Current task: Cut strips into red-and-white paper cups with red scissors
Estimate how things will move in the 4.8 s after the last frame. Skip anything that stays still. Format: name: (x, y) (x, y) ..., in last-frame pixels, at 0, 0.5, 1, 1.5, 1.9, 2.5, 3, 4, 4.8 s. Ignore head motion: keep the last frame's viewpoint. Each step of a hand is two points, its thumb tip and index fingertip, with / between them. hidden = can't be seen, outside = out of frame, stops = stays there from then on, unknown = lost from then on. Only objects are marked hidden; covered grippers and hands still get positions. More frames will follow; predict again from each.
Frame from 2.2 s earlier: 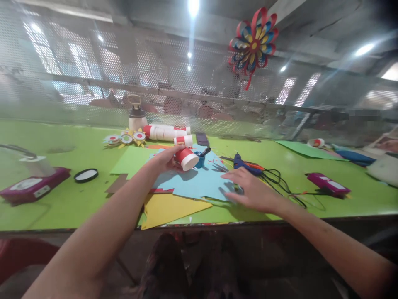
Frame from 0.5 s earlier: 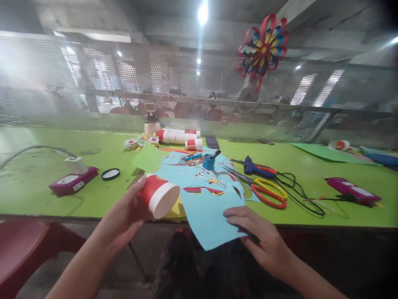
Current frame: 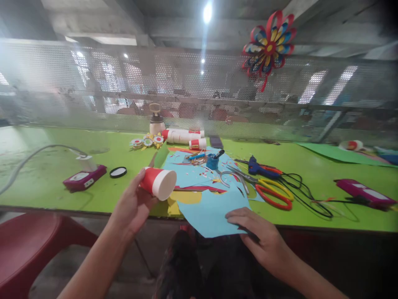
red-and-white paper cup: (159, 183) (164, 182) (166, 171) (167, 167) (167, 165) (165, 164) (164, 163) (166, 166) (164, 167)
light blue paper offcut: (213, 213) (213, 208) (207, 211) (191, 205) (180, 204) (177, 207) (181, 195) (180, 188) (183, 184)
left hand: (148, 171)/(154, 170) (158, 168)/(164, 169) (162, 160)/(166, 166) (162, 156)/(165, 159) (162, 154)/(166, 157) (158, 152)/(164, 153) (157, 152)/(163, 152) (162, 153)/(166, 157) (160, 154)/(163, 156)
right hand: (243, 229)/(229, 224) (241, 224)/(228, 220) (237, 225)/(224, 222) (217, 219)/(205, 217) (192, 222)/(183, 221) (182, 227)/(173, 211) (191, 208)/(183, 198) (188, 203)/(187, 196) (192, 191)/(191, 190)

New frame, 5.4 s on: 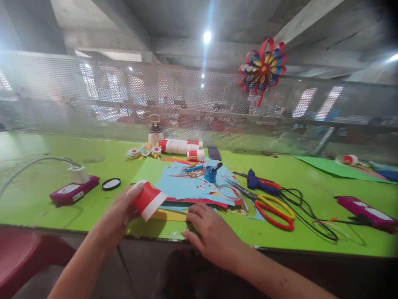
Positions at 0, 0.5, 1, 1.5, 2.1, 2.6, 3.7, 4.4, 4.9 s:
red-and-white paper cup: (149, 200) (195, 159) (224, 179) (213, 171) (190, 156) (180, 150) (192, 154) stops
large scissors with red and yellow handles: (265, 206) (265, 206) (265, 206) (260, 203) (274, 196) (223, 180) (217, 186) stops
left hand: (144, 186)/(152, 184) (186, 142)/(195, 145) (225, 166)/(230, 171) (211, 165)/(217, 164) (189, 149)/(192, 151) (176, 143)/(181, 144) (185, 148)/(190, 144) stops
right hand: (185, 232)/(186, 223) (205, 203)/(202, 200) (263, 204)/(257, 201) (263, 204)/(251, 192) (271, 196)/(262, 182) (218, 179)/(210, 181) (215, 188)/(208, 195) (215, 191)/(207, 192) (216, 190)/(206, 191)

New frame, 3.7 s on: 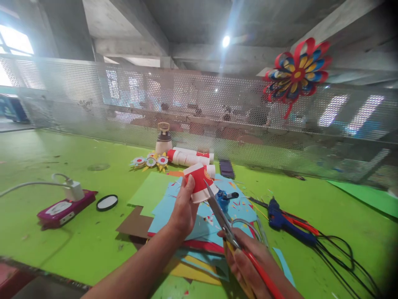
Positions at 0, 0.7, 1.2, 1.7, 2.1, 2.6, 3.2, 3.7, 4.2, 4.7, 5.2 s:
large scissors with red and yellow handles: (233, 241) (234, 241) (234, 242) (233, 245) (231, 244) (232, 245) (232, 243) (233, 245) (240, 248) (246, 251) (248, 241)
left hand: (192, 176)/(199, 168) (192, 176)/(199, 168) (192, 176)/(200, 168) (193, 177)/(200, 170) (192, 178)/(199, 170) (193, 178)/(201, 171) (194, 181)/(201, 172) (195, 182)/(199, 172) (193, 177)/(200, 168) (194, 195)/(201, 171) (187, 195)/(193, 176)
right hand: (231, 249)/(219, 247) (230, 253)/(217, 239) (232, 252)/(215, 237) (231, 250)/(214, 244) (228, 249)/(213, 245) (228, 252)/(217, 249) stops

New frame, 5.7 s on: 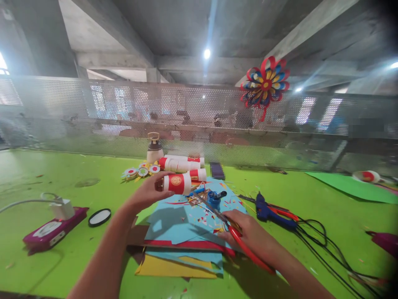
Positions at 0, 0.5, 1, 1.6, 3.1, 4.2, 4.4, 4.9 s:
red-and-white paper cup: (177, 184) (186, 179) (187, 179) (195, 187) (202, 188) stops
large scissors with red and yellow handles: (231, 229) (231, 230) (230, 229) (231, 230) (240, 225) (237, 225) stops
left hand: (176, 193)/(175, 176) (185, 189)/(182, 171) (189, 189)/(183, 174) (196, 197)/(196, 183) (205, 199)/(201, 189) (200, 194)/(197, 177) (203, 197)/(198, 178) (204, 196)/(198, 179)
right hand: (219, 233)/(220, 222) (216, 234)/(219, 221) (219, 230)/(224, 217) (223, 230)/(225, 209) (243, 216)/(230, 205) (244, 223)/(228, 209) (240, 224)/(226, 209) (240, 225)/(226, 210)

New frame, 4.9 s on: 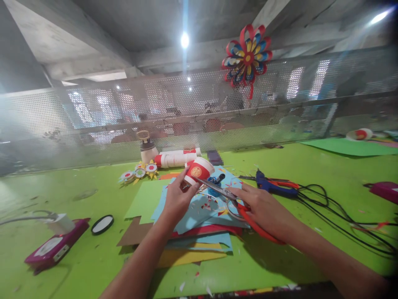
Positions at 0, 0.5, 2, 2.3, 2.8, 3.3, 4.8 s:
left hand: (201, 183)/(193, 168) (196, 179)/(196, 169) (193, 176)/(192, 167) stops
right hand: (242, 204)/(226, 192) (242, 203)/(227, 193) (243, 204)/(228, 192) (237, 204)/(225, 194) (233, 205)/(224, 194) (232, 208)/(221, 197) (230, 208)/(221, 204)

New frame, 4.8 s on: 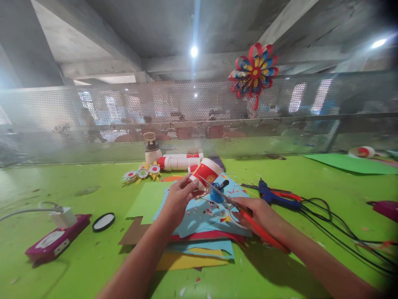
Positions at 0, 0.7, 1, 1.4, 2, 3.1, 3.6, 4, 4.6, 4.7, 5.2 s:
left hand: (200, 179)/(203, 176) (203, 181)/(203, 172) (196, 179)/(200, 180) (201, 180)/(202, 177) (202, 182)/(200, 176) (199, 179)/(197, 178) (199, 179)/(193, 177) (201, 180)/(196, 178) (198, 180)/(195, 177) (200, 181)/(199, 180) (198, 180)/(196, 178)

